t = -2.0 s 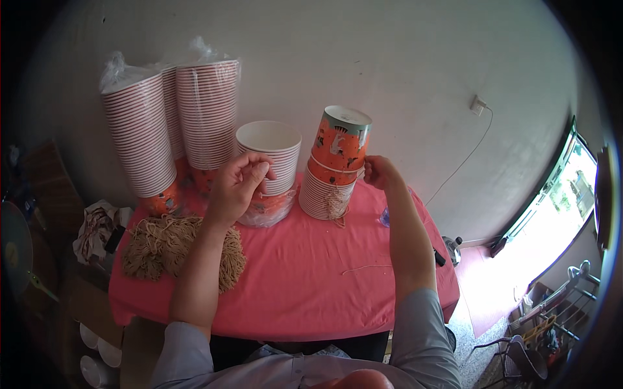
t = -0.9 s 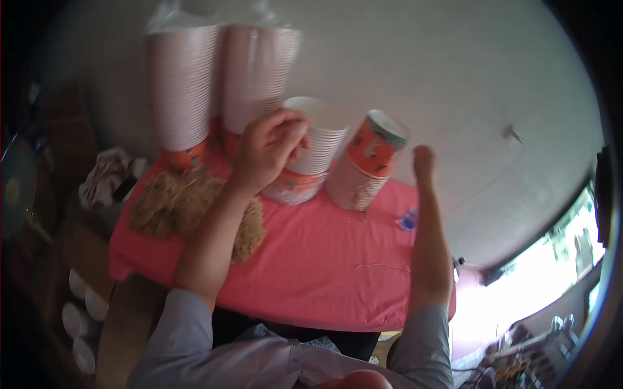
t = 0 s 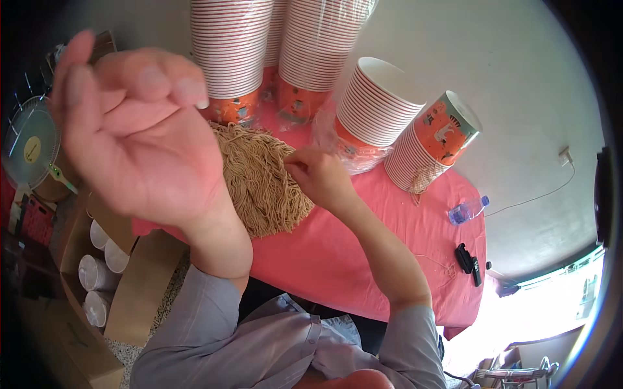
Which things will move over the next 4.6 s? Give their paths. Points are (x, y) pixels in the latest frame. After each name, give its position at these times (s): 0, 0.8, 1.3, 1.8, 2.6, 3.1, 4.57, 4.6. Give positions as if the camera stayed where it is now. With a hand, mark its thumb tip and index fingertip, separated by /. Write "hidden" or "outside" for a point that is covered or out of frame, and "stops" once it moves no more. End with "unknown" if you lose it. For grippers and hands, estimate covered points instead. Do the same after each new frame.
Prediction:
orange printed paper bucket: (388, 86) (388, 86) (388, 86) (388, 86) (420, 93) (407, 84) (406, 222) (399, 214)
piece of tan twine: hidden (310, 166) (399, 161) (435, 159) (511, 198) (517, 205) (459, 186) (451, 190)
left hand: (73, 103)/(104, 24) (287, 37)/(318, 22) (392, 149)/(393, 140) (405, 177)/(399, 173) (397, 94)/(388, 94) (384, 82)/(375, 76) (386, 237)/(387, 212) (385, 233)/(385, 209)
right hand: (290, 167)/(291, 162) (329, 157)/(326, 157) (410, 149)/(404, 139) (474, 161)/(472, 150) (533, 189)/(528, 179) (537, 193)/(531, 184) (484, 165)/(477, 161) (472, 170)/(465, 167)

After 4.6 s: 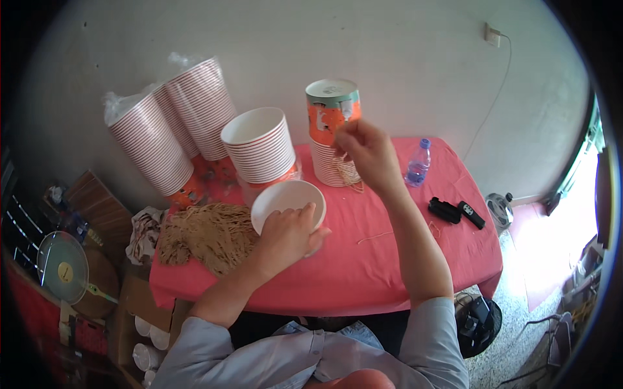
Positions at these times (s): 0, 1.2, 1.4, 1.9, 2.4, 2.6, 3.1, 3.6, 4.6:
orange printed paper bucket: (288, 212) (304, 202) (305, 204) (311, 204) (304, 214) (305, 210) (309, 213) (315, 212) (315, 212)
piece of tan twine: (340, 163) (393, 210) (397, 212) (399, 212) (402, 216) (403, 214) (402, 212) (324, 193) (343, 190)
left hand: (320, 232)/(310, 213) (322, 230)/(317, 198) (324, 235)/(321, 200) (324, 214)/(329, 200) (328, 212)/(329, 211) (323, 209)/(325, 208) (314, 204)/(314, 207) (301, 177)/(301, 179) (343, 204)/(350, 204)
right hand: (346, 132)/(342, 135) (333, 211)/(333, 212) (335, 213)/(334, 214) (337, 212)/(336, 213) (338, 213)/(339, 215) (335, 209)/(334, 210) (335, 208)/(332, 206) (338, 202)/(333, 195) (340, 185)/(336, 191)

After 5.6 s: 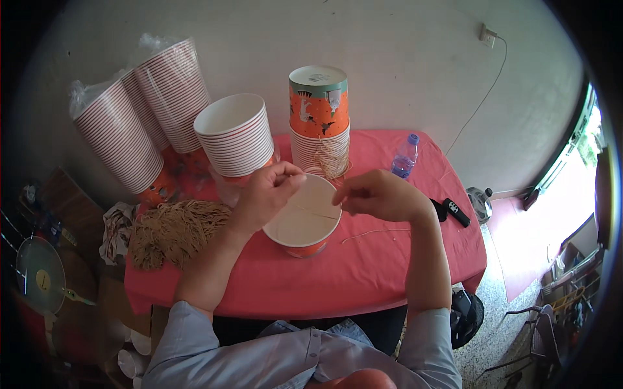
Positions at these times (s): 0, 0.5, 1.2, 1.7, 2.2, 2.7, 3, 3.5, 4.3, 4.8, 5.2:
piece of tan twine: (319, 213) (320, 199) (332, 196) (328, 199) (328, 201) (327, 203) (327, 202) (313, 192) (318, 200) (317, 205) (319, 207)
left hand: (303, 176)/(304, 180) (319, 203)/(322, 207) (316, 189)/(320, 196) (315, 186)/(322, 194) (310, 191)/(323, 188) (313, 192)/(320, 186) (309, 189)/(315, 184) (309, 187)/(309, 186) (310, 196)/(315, 192) stops
right hand: (346, 204)/(338, 203) (304, 170)/(296, 169) (344, 184)/(340, 178) (333, 197)/(323, 183) (330, 183)/(328, 179) (328, 184)/(327, 182) (325, 183)/(324, 182) (319, 198)/(318, 192) (323, 198)/(326, 193) stops

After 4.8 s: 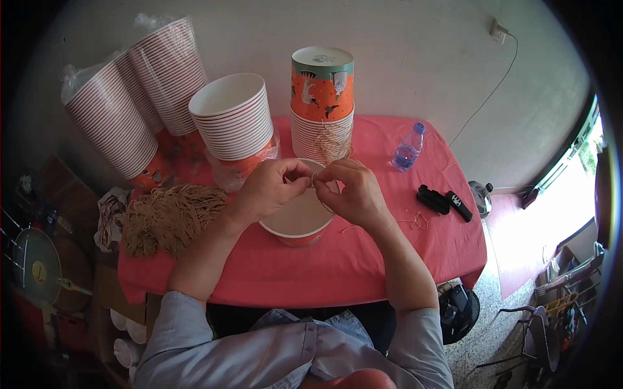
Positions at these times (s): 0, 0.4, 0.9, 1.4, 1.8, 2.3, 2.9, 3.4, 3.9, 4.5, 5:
piece of tan twine: (317, 193) (319, 195) (318, 194) (322, 185) (319, 188) (336, 188) (338, 188) (335, 189) (337, 189) (337, 188) (341, 201)
left hand: (310, 181)/(313, 177) (312, 184)/(317, 179) (311, 182)/(316, 177) (311, 179)/(314, 178) (312, 180)/(315, 178) (322, 182)/(326, 179) (327, 181)/(331, 181) (325, 180)/(330, 178) (327, 180)/(332, 179) (328, 195)/(341, 181) (335, 205)/(340, 196)
right hand: (322, 185)/(325, 180) (322, 186)/(326, 180) (322, 184)/(324, 180) (322, 202)/(334, 198) (326, 195)/(328, 192) (346, 171)/(341, 171) (356, 164)/(350, 167) (362, 161)/(356, 166) (366, 157)/(358, 164) (366, 167)/(358, 170) (349, 173)/(344, 176)

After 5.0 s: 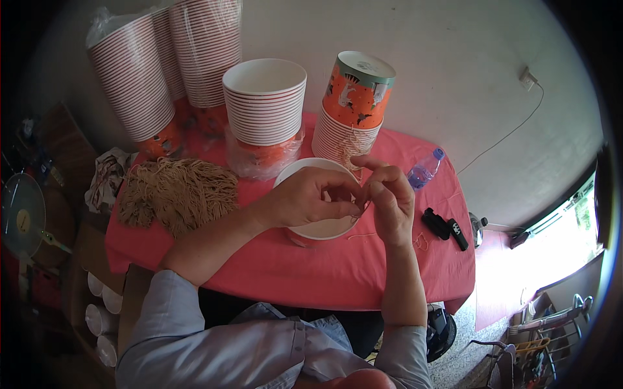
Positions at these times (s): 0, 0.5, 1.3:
left hand: (356, 211)/(361, 203) (348, 207)/(354, 203) (348, 197)/(352, 189)
right hand: (376, 183)/(369, 184) (384, 175)/(376, 176) (403, 163)/(394, 163)

